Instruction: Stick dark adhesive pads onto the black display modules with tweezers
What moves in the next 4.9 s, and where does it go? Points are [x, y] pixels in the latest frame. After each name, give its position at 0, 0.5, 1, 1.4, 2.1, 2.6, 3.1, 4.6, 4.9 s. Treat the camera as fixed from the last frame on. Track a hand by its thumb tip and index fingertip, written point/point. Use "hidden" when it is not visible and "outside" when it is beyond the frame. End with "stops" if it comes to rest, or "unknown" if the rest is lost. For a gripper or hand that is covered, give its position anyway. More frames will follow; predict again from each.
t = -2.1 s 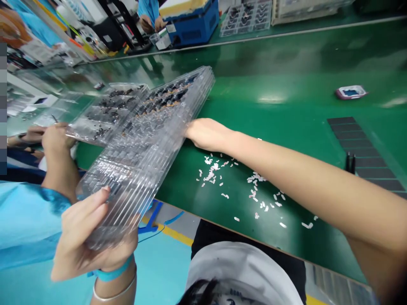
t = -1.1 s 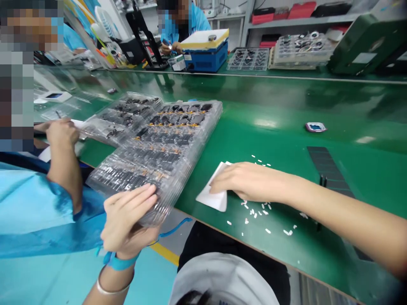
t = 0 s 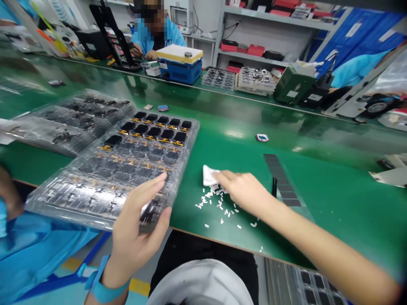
white backing sheet: [211, 176] [229, 160] [237, 160] [220, 189] [249, 168] [285, 167] [327, 181] [237, 176] [235, 182]
black tweezers with taped grip: [274, 188] [274, 188] [274, 188] [274, 188] [274, 188] [274, 188] [300, 218] [161, 166] [163, 168]
left hand: [164, 207]/[163, 183] [171, 200]/[168, 173] [173, 201]/[170, 174] [175, 200]/[172, 174] [175, 201]/[173, 175] [190, 204]/[190, 184] [278, 215]/[275, 219] [162, 179]/[155, 179] [162, 177]/[157, 180]
right hand: [231, 183]/[215, 178] [249, 169]/[233, 160] [257, 171]/[239, 161] [247, 192]/[226, 180] [272, 182]/[253, 168] [297, 181]/[282, 164] [345, 186]/[331, 174] [258, 198]/[246, 187] [250, 202]/[242, 191]

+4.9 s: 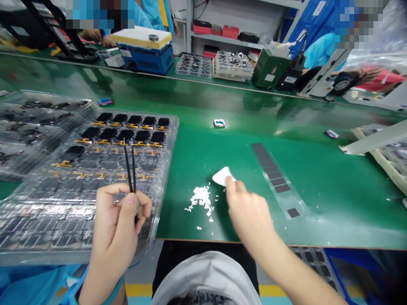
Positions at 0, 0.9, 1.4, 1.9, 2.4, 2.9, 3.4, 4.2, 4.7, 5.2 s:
white backing sheet: [223, 177] [223, 165] [201, 196] [225, 172] [255, 174] [242, 205] [262, 237] [251, 177] stops
black tweezers with taped grip: [132, 182] [136, 179] [136, 179] [165, 187] [231, 161] [224, 160] [271, 144] [248, 179] [242, 181] [242, 181]
bunch of white paper scraps: [201, 197] [201, 197] [198, 206] [197, 208] [197, 208] [197, 208] [197, 208] [197, 208] [197, 208] [190, 209]
left hand: [136, 191]/[131, 195] [139, 190]/[135, 191] [140, 189]/[135, 192] [164, 200]/[160, 199] [228, 175]/[230, 179] [230, 171]/[233, 175] [268, 171]/[272, 169] [250, 185]/[247, 189] [201, 238]/[218, 245] [202, 232]/[218, 232]
right hand: [239, 196]/[230, 186] [247, 178]/[231, 168] [235, 205]/[217, 188] [249, 184]/[230, 170] [291, 162]/[261, 142] [264, 182]/[246, 156] [347, 245]/[280, 212] [277, 179]/[274, 173] [208, 225]/[201, 195] [199, 279]/[195, 218]

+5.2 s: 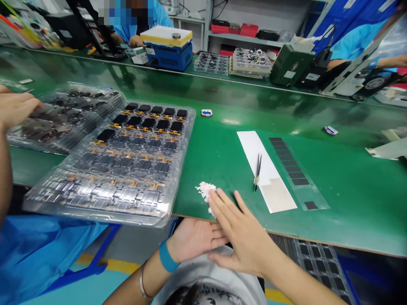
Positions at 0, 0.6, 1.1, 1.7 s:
bunch of white paper scraps: [205, 190] [205, 190] [195, 214] [188, 223]
left hand: [214, 214]/[229, 215] [208, 215]/[224, 216] [200, 212]/[218, 217] [194, 209]/[210, 213]
right hand: [210, 254]/[208, 199] [210, 257]/[201, 201] [208, 264]/[194, 201] [200, 256]/[183, 201]

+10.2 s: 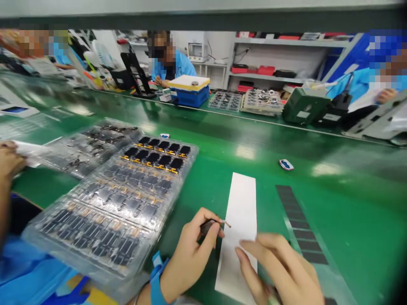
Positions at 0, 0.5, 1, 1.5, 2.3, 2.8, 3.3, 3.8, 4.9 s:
black tweezers with taped grip: [270, 296] [238, 275] [243, 234] [242, 221] [245, 236] [245, 239] [246, 239] [246, 238] [315, 273]
black display module with orange cable: [211, 228] [209, 236] [209, 242] [211, 239] [211, 239] [211, 239] [212, 239] [212, 239] hidden
left hand: [220, 224]/[223, 228] [220, 232]/[221, 235] [220, 240]/[222, 246] [215, 236]/[216, 238] [216, 237]/[214, 236] [215, 236]/[215, 237] [216, 235]/[215, 237] [217, 236]/[214, 235] [244, 291]/[253, 296]
right hand: [251, 257]/[243, 251] [231, 238]/[223, 230] [228, 224]/[225, 229] [224, 218]/[220, 221] [219, 234]/[219, 245] [219, 235]/[218, 244] [219, 234]/[218, 242] [219, 234]/[218, 242] [289, 259]/[293, 265]

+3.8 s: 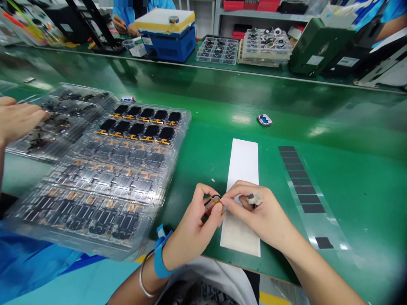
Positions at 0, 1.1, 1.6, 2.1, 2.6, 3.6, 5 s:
black tweezers with taped grip: [249, 200] [316, 220] [314, 225] [308, 221] [313, 226] [314, 226] [307, 238]
black display module with orange cable: [214, 204] hidden hidden hidden hidden hidden [243, 217]
left hand: [220, 201]/[216, 201] [248, 242]/[256, 244] [253, 242]/[254, 245] [254, 241]/[255, 244] [249, 241]/[258, 243] [254, 240]/[256, 241] [244, 209]/[246, 214]
right hand: [221, 200]/[221, 207] [291, 212]/[295, 217] [285, 216]/[294, 217] [285, 214]/[292, 217] [285, 218]/[290, 218] [285, 216]/[289, 216] [283, 228]/[291, 230]

